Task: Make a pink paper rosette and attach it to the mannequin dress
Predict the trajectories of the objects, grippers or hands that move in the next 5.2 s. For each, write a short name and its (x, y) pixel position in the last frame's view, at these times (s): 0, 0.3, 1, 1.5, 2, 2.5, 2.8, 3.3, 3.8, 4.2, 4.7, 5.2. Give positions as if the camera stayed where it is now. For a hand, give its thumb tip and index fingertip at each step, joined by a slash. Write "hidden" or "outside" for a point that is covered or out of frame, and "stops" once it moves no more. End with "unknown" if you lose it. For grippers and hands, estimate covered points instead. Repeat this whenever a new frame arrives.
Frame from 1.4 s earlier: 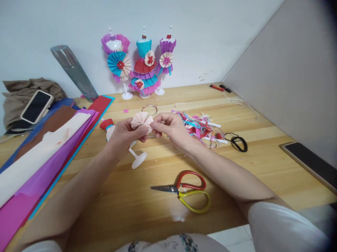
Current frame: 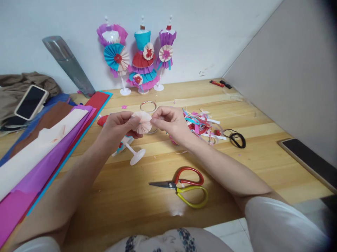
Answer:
pale pink pleated paper rosette: (142, 122) (143, 124) (144, 124) (144, 125) (143, 125) (147, 113) (146, 113) (146, 114) (146, 122) (143, 119) (144, 124) (145, 122)
left hand: (148, 118)/(145, 125) (150, 119)/(147, 125) (149, 120)/(145, 126) (149, 121)/(145, 127) (147, 121)/(142, 128) (147, 122)/(144, 124) (149, 123)/(145, 129) (143, 118)/(146, 123) (149, 124)/(148, 122) (150, 126)/(146, 119) (152, 129)/(147, 123) (152, 132)/(150, 118)
right hand: (149, 120)/(154, 122) (146, 122)/(150, 120) (142, 123)/(148, 119) (144, 125)/(151, 124) (144, 128)/(149, 126) (150, 114)/(155, 117) (148, 116)/(154, 118) (151, 117)/(152, 118) (156, 119)/(149, 122) (145, 120)/(149, 120) (143, 129)/(150, 129) (147, 122)/(151, 123)

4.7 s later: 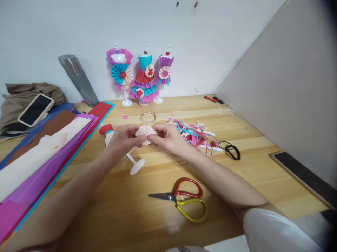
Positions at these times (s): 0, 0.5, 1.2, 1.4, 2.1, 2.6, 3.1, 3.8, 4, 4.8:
pale pink pleated paper rosette: (146, 134) (147, 132) (148, 134) (148, 134) (148, 135) (146, 137) (146, 139) (149, 140) (147, 140) (149, 148)
left hand: (153, 139)/(148, 134) (153, 142)/(151, 129) (146, 140)/(145, 117) (145, 140)/(146, 121) (146, 136)/(146, 128) (150, 142)/(148, 127) (148, 142)/(148, 121) (154, 145)/(152, 125) (152, 142)/(150, 126) (151, 151)/(154, 125)
right hand: (145, 139)/(151, 139) (149, 132)/(152, 133) (146, 137)/(148, 133) (150, 136)/(148, 136) (146, 144)/(146, 127) (149, 140)/(145, 130) (152, 132)/(152, 126) (152, 133)/(152, 130) (152, 133)/(152, 130) (149, 142)/(150, 142)

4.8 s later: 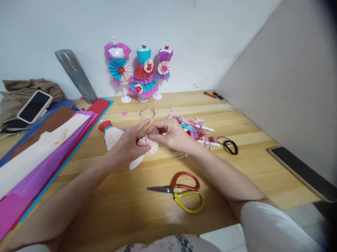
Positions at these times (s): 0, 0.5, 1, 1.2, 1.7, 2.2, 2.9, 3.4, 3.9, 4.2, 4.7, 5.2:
pale pink pleated paper rosette: (147, 143) (147, 133) (146, 128) (142, 128) (145, 131) (147, 132) (145, 133) (145, 131) (144, 131) (145, 132) (144, 129) (144, 129)
left hand: (149, 146)/(153, 121) (152, 133)/(152, 129) (148, 130)/(149, 131) (149, 131)/(146, 132) (153, 140)/(147, 134) (152, 135)/(147, 135) (149, 135)/(145, 135) (149, 135)/(146, 135) (149, 133)/(145, 134) (151, 134)/(147, 134) (148, 131)/(145, 131) (147, 129)/(144, 131)
right hand: (147, 137)/(148, 137) (151, 125)/(154, 127) (152, 122)/(155, 124) (149, 126)/(153, 126) (147, 131)/(152, 133) (147, 130)/(150, 130) (150, 129)/(156, 129) (148, 133)/(154, 132) (147, 132)/(154, 134) stops

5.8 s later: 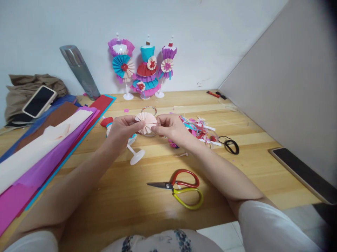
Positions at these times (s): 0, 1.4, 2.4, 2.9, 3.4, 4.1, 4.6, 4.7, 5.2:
pale pink pleated paper rosette: (146, 123) (150, 132) (148, 126) (146, 124) (147, 127) (147, 130) (146, 130) (145, 130) (143, 129)
left hand: (151, 124)/(147, 125) (155, 135)/(151, 135) (151, 130)/(144, 134) (154, 130)/(148, 130) (153, 135)/(147, 134) (150, 137)/(145, 138) (147, 137)/(140, 138) (147, 136)/(142, 138) (147, 135)/(147, 134)
right hand: (149, 130)/(158, 132) (147, 127)/(152, 126) (150, 123)/(154, 120) (150, 123)/(153, 123) (149, 125)/(155, 127) (149, 129)/(154, 130) stops

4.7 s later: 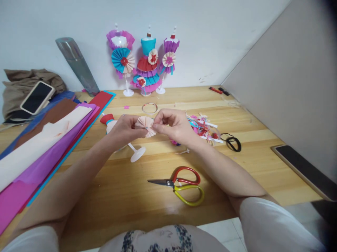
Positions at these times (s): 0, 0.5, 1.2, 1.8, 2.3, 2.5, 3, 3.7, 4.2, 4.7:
pale pink pleated paper rosette: (146, 127) (144, 125) (145, 127) (150, 126) (150, 124) (149, 125) (152, 125) (152, 127) (152, 123) (153, 121)
left hand: (147, 133)/(143, 135) (148, 132)/(148, 131) (146, 134)/(144, 136) (156, 138)/(150, 134) (154, 135)/(156, 122) (155, 134)/(155, 125) (153, 134)/(155, 122) (155, 125)/(148, 124) (155, 123)/(147, 120) (160, 131)/(152, 122)

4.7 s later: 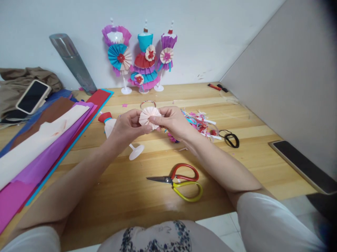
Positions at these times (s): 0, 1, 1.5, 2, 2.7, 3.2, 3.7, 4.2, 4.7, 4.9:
left hand: (157, 128)/(149, 120) (146, 132)/(147, 121) (148, 124)/(143, 126) (148, 118)/(142, 125) (153, 126)/(148, 122) (150, 119)/(144, 123) (145, 116)/(142, 121) (149, 117)/(142, 122) (149, 123)/(142, 124) (147, 122)/(143, 122)
right hand: (145, 119)/(149, 123) (145, 129)/(149, 129) (146, 123)/(149, 124) (142, 126)/(147, 127) (142, 126)/(144, 127) (143, 122)/(146, 124) (151, 116)/(147, 131) (144, 125)/(150, 128) (145, 124)/(153, 126) (148, 124)/(155, 125)

